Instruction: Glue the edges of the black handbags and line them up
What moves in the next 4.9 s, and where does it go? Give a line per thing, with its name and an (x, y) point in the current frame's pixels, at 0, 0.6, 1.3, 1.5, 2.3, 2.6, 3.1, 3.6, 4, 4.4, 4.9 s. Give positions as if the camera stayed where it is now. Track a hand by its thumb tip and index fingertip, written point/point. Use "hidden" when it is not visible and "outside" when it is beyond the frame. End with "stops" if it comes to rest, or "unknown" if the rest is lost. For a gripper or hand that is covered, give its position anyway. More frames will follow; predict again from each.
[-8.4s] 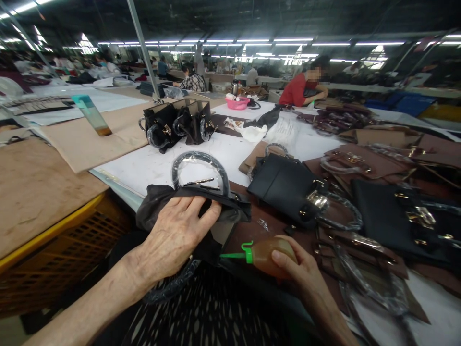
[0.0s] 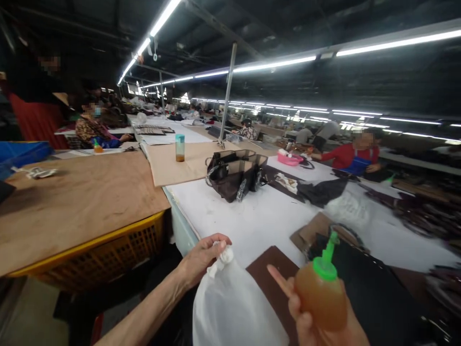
glue bottle with green nozzle: (321, 291) (294, 315) (294, 307) (288, 306) (283, 316) (286, 313) (304, 313) (284, 312) (293, 313) (299, 316) (293, 338)
white cloth rag: (232, 303) outside (240, 341) (233, 344) outside (233, 345) (236, 318) outside (255, 337) (239, 340) (256, 303)
left hand: (226, 242)/(228, 245) (267, 325)/(255, 274) (249, 303)/(240, 327) (248, 303)/(244, 322) (240, 295)/(242, 304) (242, 275)/(238, 284) (239, 285)/(235, 267) (257, 317)/(254, 296) (245, 290)/(247, 295) (246, 276)/(243, 289) (253, 292)/(252, 313)
right hand: (318, 284)/(275, 275) (303, 301)/(283, 294) (297, 299)/(282, 297) (290, 296)/(278, 297) (292, 299)/(271, 297) (292, 302)/(274, 301) (306, 310)/(276, 293) (297, 304)/(277, 289) (301, 307)/(281, 299) (309, 311)/(282, 304) (313, 323)/(281, 308)

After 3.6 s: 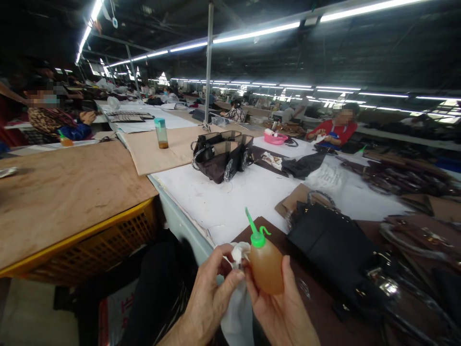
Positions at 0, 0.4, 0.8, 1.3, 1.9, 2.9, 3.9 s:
glue bottle with green nozzle: (266, 264) (273, 263) (278, 264) (273, 281) (282, 271) (307, 273) (286, 301)
white cloth rag: (238, 293) (241, 286) (227, 289) (241, 260) (245, 275) (226, 303) (202, 323)
left hand: (242, 271)/(240, 255) (231, 252)/(233, 256) (232, 241)/(230, 251) (238, 252)/(237, 268) (237, 254)/(235, 259) (244, 261)/(241, 263) (250, 273)/(242, 275)
right hand: (277, 256)/(261, 248) (280, 257)/(264, 255) (286, 259)/(265, 258) (288, 267)/(263, 261) (284, 255)/(267, 262) (313, 269)/(306, 247) (287, 301)/(292, 278)

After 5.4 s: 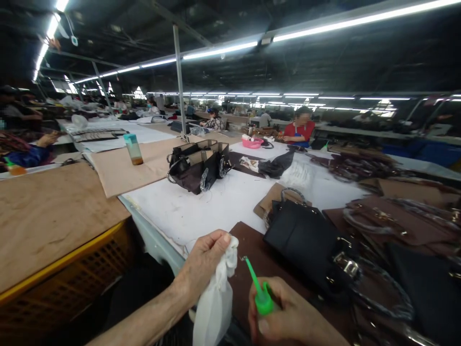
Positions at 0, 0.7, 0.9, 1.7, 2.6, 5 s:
glue bottle with green nozzle: (267, 310) (257, 298) (257, 307) (281, 342) (261, 327) hidden
white cloth rag: (218, 298) (223, 294) (220, 300) (191, 307) (204, 296) (239, 204)
left hand: (232, 233)/(232, 251) (235, 277)/(244, 252) (236, 287)/(242, 267) (212, 255)/(208, 270) (219, 272)/(229, 244) (225, 193)/(219, 195)
right hand: (263, 331)/(254, 314) (251, 317)/(253, 306) (257, 330)/(258, 317) outside outside/(251, 327) unknown

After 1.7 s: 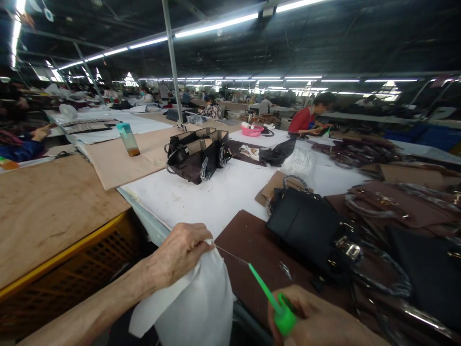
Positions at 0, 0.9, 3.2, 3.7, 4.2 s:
glue bottle with green nozzle: (288, 325) (268, 312) hidden hidden (326, 256)
white cloth rag: (198, 303) (212, 292) (242, 193) (272, 147) (295, 152)
left hand: (216, 244)/(212, 260) (224, 262)/(233, 234) (227, 182)/(221, 184) (259, 153)/(259, 156) (333, 271)/(321, 242)
right hand: outside/(277, 331) (278, 345)/(258, 312) unknown

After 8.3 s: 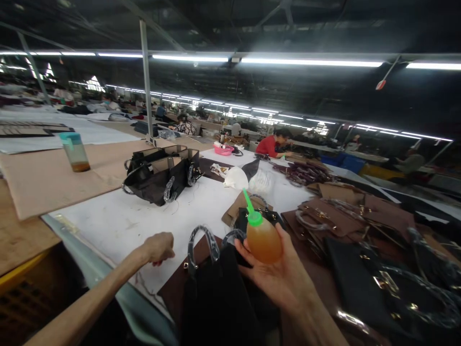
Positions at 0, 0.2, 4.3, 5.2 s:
glue bottle with green nozzle: (263, 238) (248, 235) hidden (300, 288)
black handbag with wrapped handles: (216, 303) (218, 303) (190, 298) (184, 305)
right hand: (272, 222)/(254, 230) (257, 223)/(236, 231) unknown

